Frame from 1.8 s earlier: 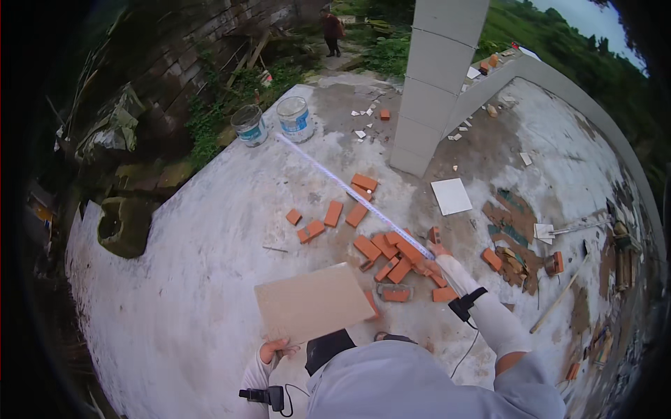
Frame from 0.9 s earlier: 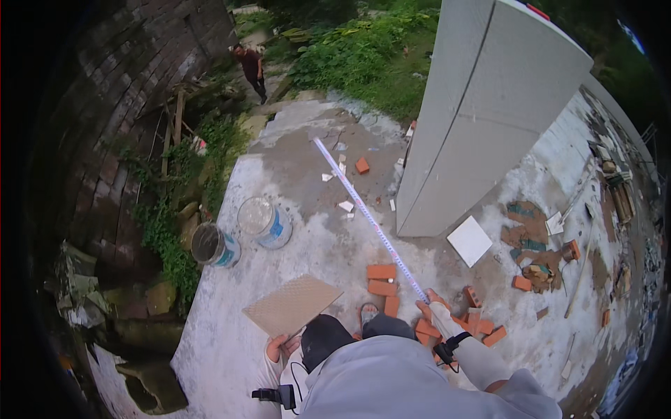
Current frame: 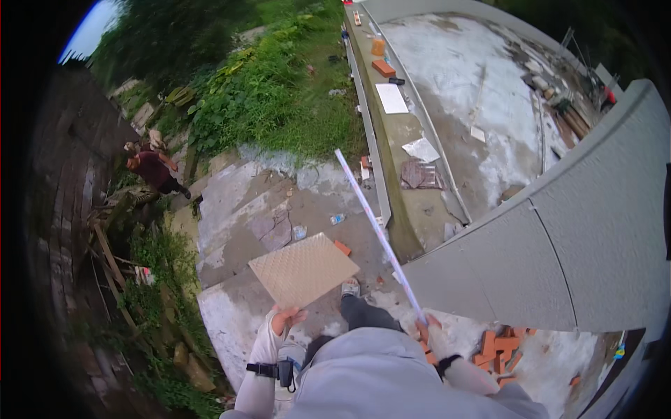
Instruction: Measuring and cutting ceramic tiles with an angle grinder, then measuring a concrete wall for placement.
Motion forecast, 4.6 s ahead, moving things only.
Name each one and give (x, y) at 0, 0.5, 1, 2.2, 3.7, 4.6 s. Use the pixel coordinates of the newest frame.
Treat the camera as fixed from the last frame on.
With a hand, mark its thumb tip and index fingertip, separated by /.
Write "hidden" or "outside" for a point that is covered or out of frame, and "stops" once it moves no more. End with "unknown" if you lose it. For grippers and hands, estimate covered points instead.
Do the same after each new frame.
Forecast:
beige rectangular tile: (303, 270) (325, 127) (358, 90) (384, 104) stops
long white measuring ruler: (381, 236) (421, 196) (432, 156) (428, 151) (428, 162) (428, 162)
left hand: (293, 306)/(296, 298) (310, 154)/(315, 153) (352, 107)/(355, 108) (375, 126)/(377, 133) (297, 127)/(291, 127) (321, 137)/(320, 135)
right hand: (416, 323)/(422, 321) (406, 260)/(410, 266) (401, 209)/(407, 213) (431, 182)/(441, 178) (303, 220)/(297, 225) (326, 254)/(326, 256)

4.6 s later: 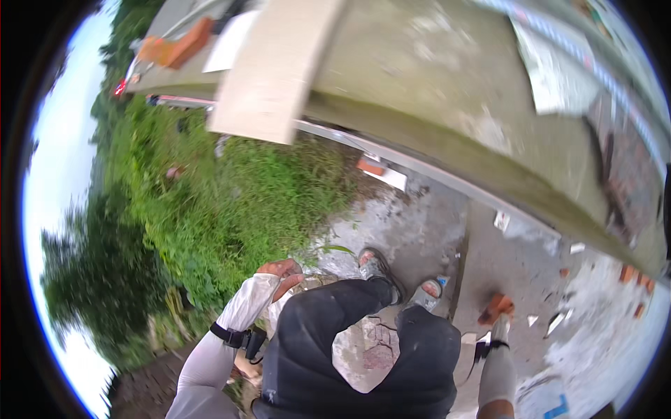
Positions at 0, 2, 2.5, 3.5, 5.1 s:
long white measuring ruler: (592, 65) hidden hidden (167, 123) (200, 129)
broken orange half brick: (496, 308) (121, 199) (138, 188) (120, 155) (187, 105)
left hand: (302, 278)/(295, 271) (137, 214)/(141, 217) (151, 194)/(154, 198) (127, 162)/(129, 163) (190, 108)/(194, 105)
right hand: (490, 308)/(493, 309) (181, 117)/(188, 114) (128, 82)/(131, 78) (141, 123)/(145, 124) (171, 124)/(173, 124)

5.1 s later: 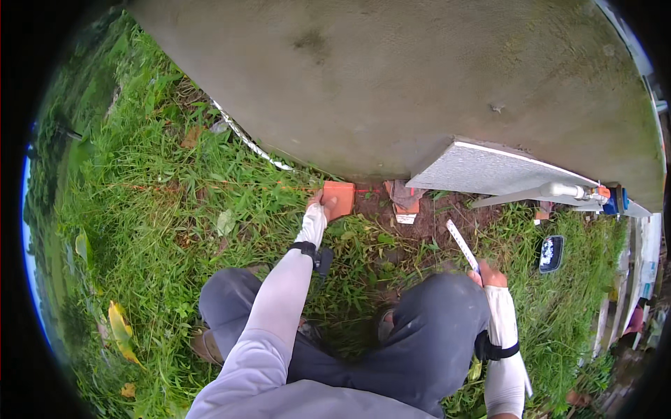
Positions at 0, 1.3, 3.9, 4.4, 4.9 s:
long white measuring ruler: (477, 270) (481, 283) (486, 208) (340, 215) (316, 180)
broken orange half brick: (338, 198) (367, 201) hidden (363, 205) (363, 205)
left hand: (372, 209)/(363, 200) (381, 212)/(353, 193) (349, 295)/(368, 283) (325, 211)/(329, 212) (297, 177)/(299, 175)
right hand: (489, 281)/(499, 277) (485, 290)/(481, 290) unknown

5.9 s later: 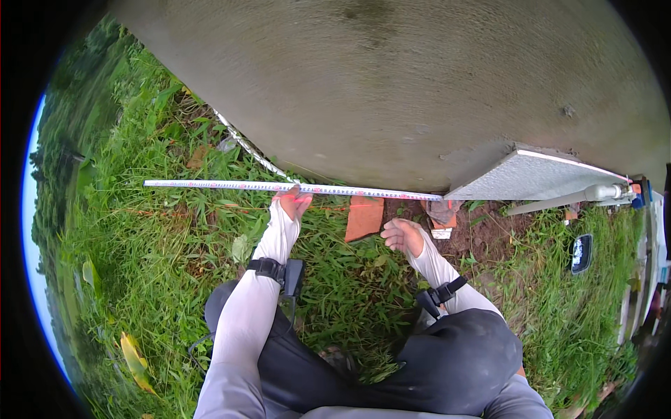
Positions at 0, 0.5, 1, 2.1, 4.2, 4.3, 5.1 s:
right hand: (396, 219)/(387, 227) (378, 237)/(374, 224) (375, 230)/(366, 220) (349, 251)/(349, 224) (344, 246)/(346, 225) (342, 246)/(344, 224) (337, 247)/(342, 226)

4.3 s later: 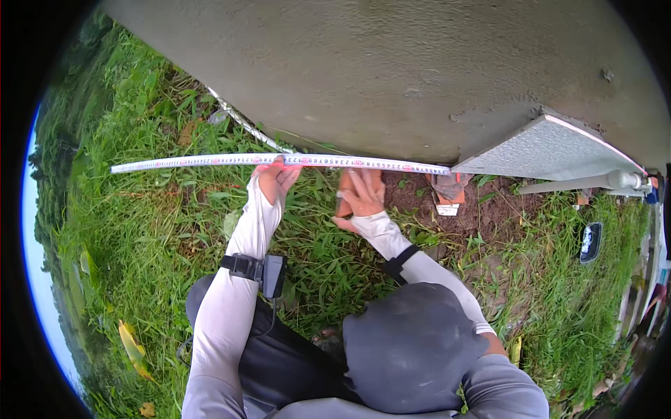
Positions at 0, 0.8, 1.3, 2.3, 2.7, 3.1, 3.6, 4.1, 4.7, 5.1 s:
long white measuring ruler: (283, 159) (285, 159) (282, 157) (286, 155) (288, 155) (290, 154) (292, 155) (292, 153) (263, 160) (239, 188)
left hand: (277, 159)/(281, 157) (275, 156)/(281, 152) (276, 155)/(281, 151) (281, 152)/(286, 153) (290, 152)/(295, 154) (290, 149)/(297, 153) (291, 150)/(298, 153) (290, 149)/(297, 152) (265, 164)/(271, 162) (258, 212)/(262, 213)
right hand: (339, 220)/(342, 196) (334, 221)/(339, 199) (346, 220)/(346, 194) (357, 212)/(358, 184) (370, 209)/(374, 179) (374, 209)/(375, 183) (370, 209)/(372, 183) (372, 210)/(370, 184) (385, 209)/(383, 180) (378, 235)/(385, 224)

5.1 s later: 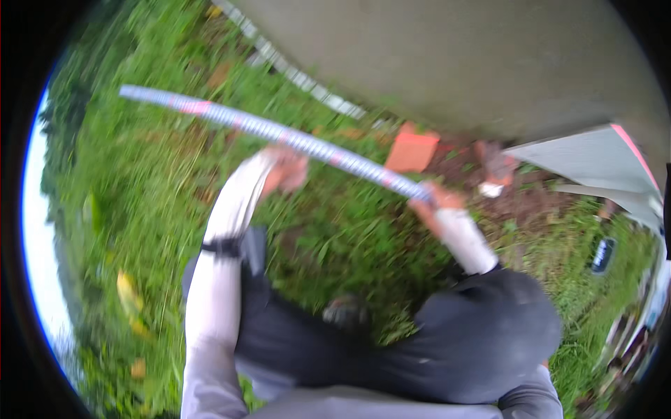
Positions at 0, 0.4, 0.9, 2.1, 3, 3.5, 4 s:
long white measuring ruler: (281, 134) (343, 190) (455, 254) (180, 258) stops
left hand: (294, 165)/(295, 167) (381, 149)/(372, 146) (401, 165)/(411, 138) (396, 178)/(396, 144) (419, 154)/(417, 139) unknown
right hand: (414, 204)/(421, 194) (443, 234)/(450, 225) (443, 249)/(447, 248) (550, 251)/(558, 242) (566, 305)/(575, 266) unknown

